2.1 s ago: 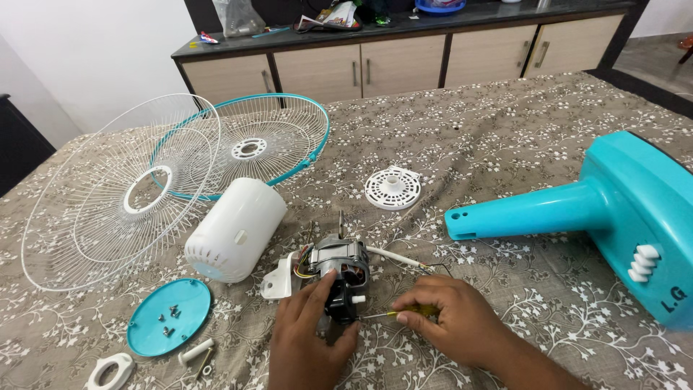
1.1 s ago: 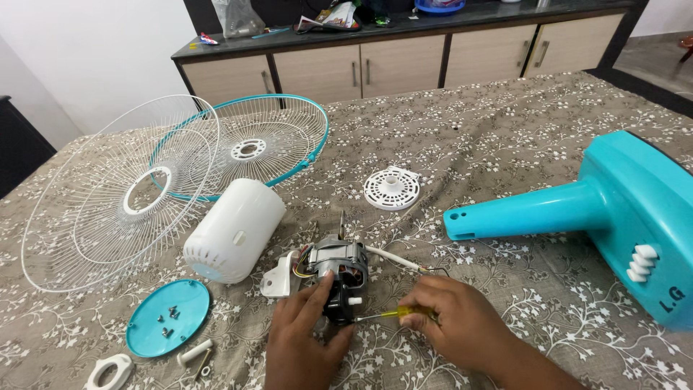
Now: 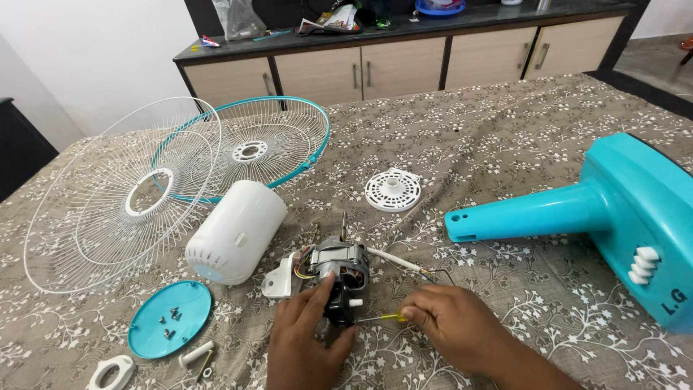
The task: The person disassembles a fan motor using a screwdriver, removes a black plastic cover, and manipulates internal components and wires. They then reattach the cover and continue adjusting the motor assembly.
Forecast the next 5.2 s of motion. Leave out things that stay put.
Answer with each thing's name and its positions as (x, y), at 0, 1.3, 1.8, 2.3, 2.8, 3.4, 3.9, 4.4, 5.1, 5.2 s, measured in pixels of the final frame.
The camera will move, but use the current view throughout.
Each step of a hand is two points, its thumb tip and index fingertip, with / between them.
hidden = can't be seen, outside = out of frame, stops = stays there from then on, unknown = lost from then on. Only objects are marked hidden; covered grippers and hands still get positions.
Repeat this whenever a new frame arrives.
right hand: (401, 315)/(411, 309) (406, 320)/(413, 312) (406, 328)/(412, 315) (406, 323)/(411, 313) (400, 318)/(400, 302) (400, 323)/(406, 311) (402, 325)/(408, 313) (400, 325)/(405, 316) (399, 320)/(408, 329) (401, 312)/(410, 320)

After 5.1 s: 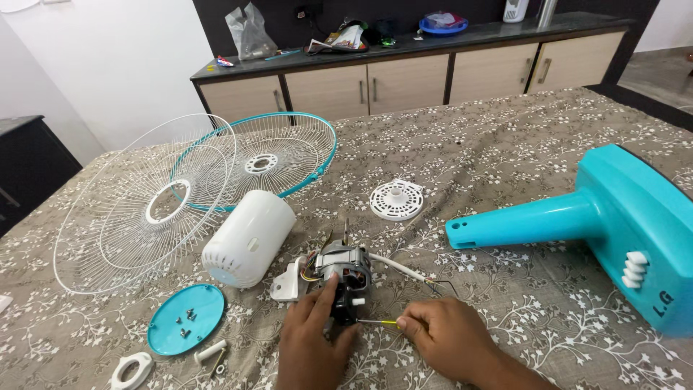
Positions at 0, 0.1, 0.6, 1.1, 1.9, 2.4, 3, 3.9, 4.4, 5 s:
fan motor assembly with white bracket: (342, 277) (344, 275) (341, 276) (341, 276) (341, 276) (342, 274) (334, 284) (355, 333) (350, 342) (348, 350)
yellow-handled screwdriver: (394, 323) (397, 317) (442, 267) (432, 268) (437, 257) stops
left hand: (356, 331)/(333, 271) (357, 330)/(334, 269) (314, 308)/(301, 284) (230, 365)/(221, 335) (275, 345)/(256, 319) (373, 306)/(308, 260) (319, 287)/(305, 262) (312, 329)/(335, 289) (302, 291)/(331, 274) (310, 309)/(336, 284)
right hand: (399, 321)/(408, 330) (401, 313)/(410, 321) (446, 273)/(445, 255) (424, 278)/(435, 262) (412, 302)/(422, 297) (414, 315)/(426, 313) (425, 279)/(437, 287) (426, 282)/(449, 230) (406, 304)/(414, 297) (405, 301)/(413, 293)

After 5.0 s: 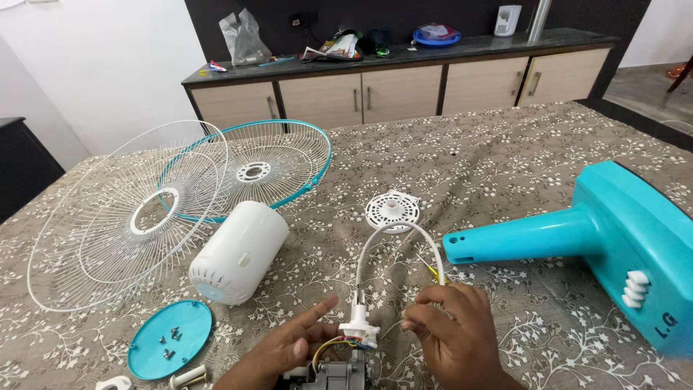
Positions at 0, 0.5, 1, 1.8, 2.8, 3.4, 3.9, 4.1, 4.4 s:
fan motor assembly with white bracket: (341, 375) (349, 377) (349, 377) (349, 376) (357, 364) (374, 346) (376, 347) stops
left hand: (301, 333)/(329, 302) (318, 356)/(343, 298) (333, 337)/(345, 305) outside/(338, 322) (321, 370)/(328, 342) (360, 365)/(339, 291) (360, 349)/(345, 292) (364, 357)/(354, 312) (349, 347)/(347, 321)
right hand: (402, 324)/(410, 315) (394, 348)/(394, 341) (388, 364)/(372, 353) (398, 344)/(385, 324) (401, 380)/(397, 314) (406, 324)/(404, 281) (400, 338)/(420, 286) (401, 345)/(423, 285) (400, 345)/(427, 283)

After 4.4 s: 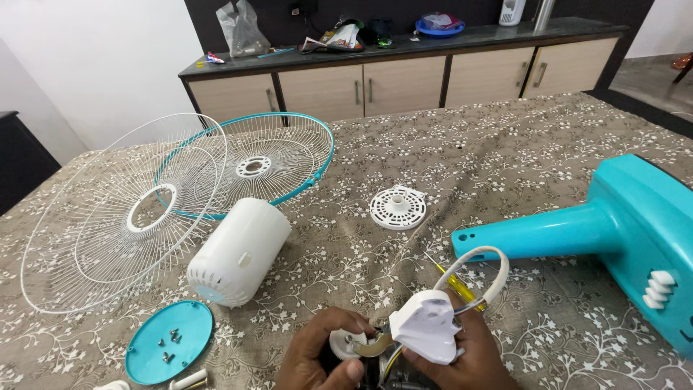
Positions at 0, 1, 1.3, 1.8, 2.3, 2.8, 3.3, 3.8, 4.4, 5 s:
fan motor assembly with white bracket: (390, 360) (379, 359) (349, 340) (325, 305) (340, 305) (341, 312) (339, 322) stops
left hand: (361, 360)/(359, 330) (337, 332)/(324, 315) (304, 316)/(281, 306) (323, 333)/(302, 322) (363, 364)/(351, 356) outside/(370, 368) (308, 383)/(287, 357) (130, 357)/(132, 346) (164, 346)/(162, 343) (171, 346)/(167, 347)
right hand: (413, 352)/(440, 286) (435, 333)/(419, 290) (434, 338)/(421, 311) (405, 320)/(411, 304) (426, 329)/(427, 313) (435, 316)/(428, 311) (404, 347)/(413, 315) (413, 317)/(422, 310) stops

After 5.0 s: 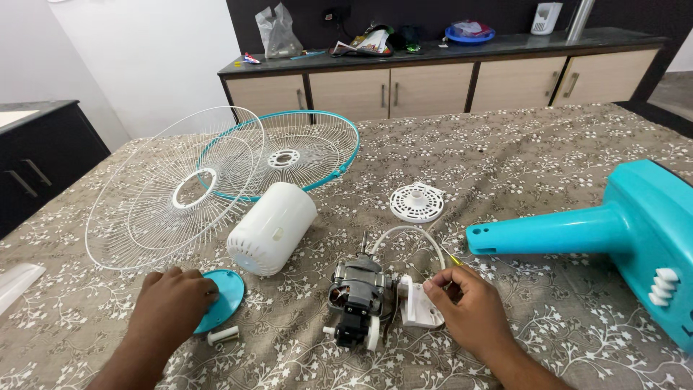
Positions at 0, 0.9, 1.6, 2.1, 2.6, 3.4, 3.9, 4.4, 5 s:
left hand: (215, 299)/(211, 301) (205, 301)/(210, 291) (203, 301)/(205, 287) (204, 300)/(212, 295) (213, 306)/(215, 296) (219, 301)/(217, 291) (322, 311)/(322, 308) (408, 362)/(395, 342) (390, 339)/(351, 259)
right hand: (427, 287)/(435, 290) (428, 289)/(435, 290) (427, 289)/(433, 291) (430, 289)/(435, 291) (428, 289)/(434, 290) (429, 290)/(435, 291) (420, 311)/(425, 301) (416, 348)/(409, 359) (457, 289)/(452, 286)

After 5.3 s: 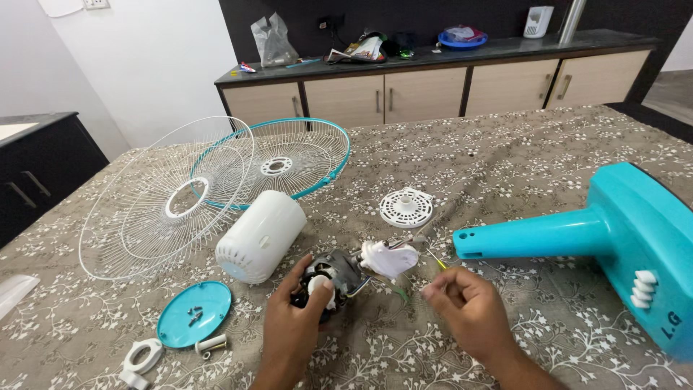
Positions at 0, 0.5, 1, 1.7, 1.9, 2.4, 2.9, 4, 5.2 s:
left hand: (330, 284)/(313, 258) (312, 292)/(307, 268) (320, 297)/(311, 271) (303, 288)/(298, 271) (305, 294)/(298, 270) (308, 302)/(298, 274) (314, 306)/(302, 276) (311, 314)/(306, 276) (325, 310)/(301, 273)
right hand: (429, 289)/(431, 294) (397, 314)/(400, 312) (356, 318)/(352, 327) (359, 311)/(352, 324) (346, 312)/(337, 322) (351, 294)/(344, 315) (346, 291)/(335, 306) (336, 301)/(336, 318) (356, 326)/(356, 330)

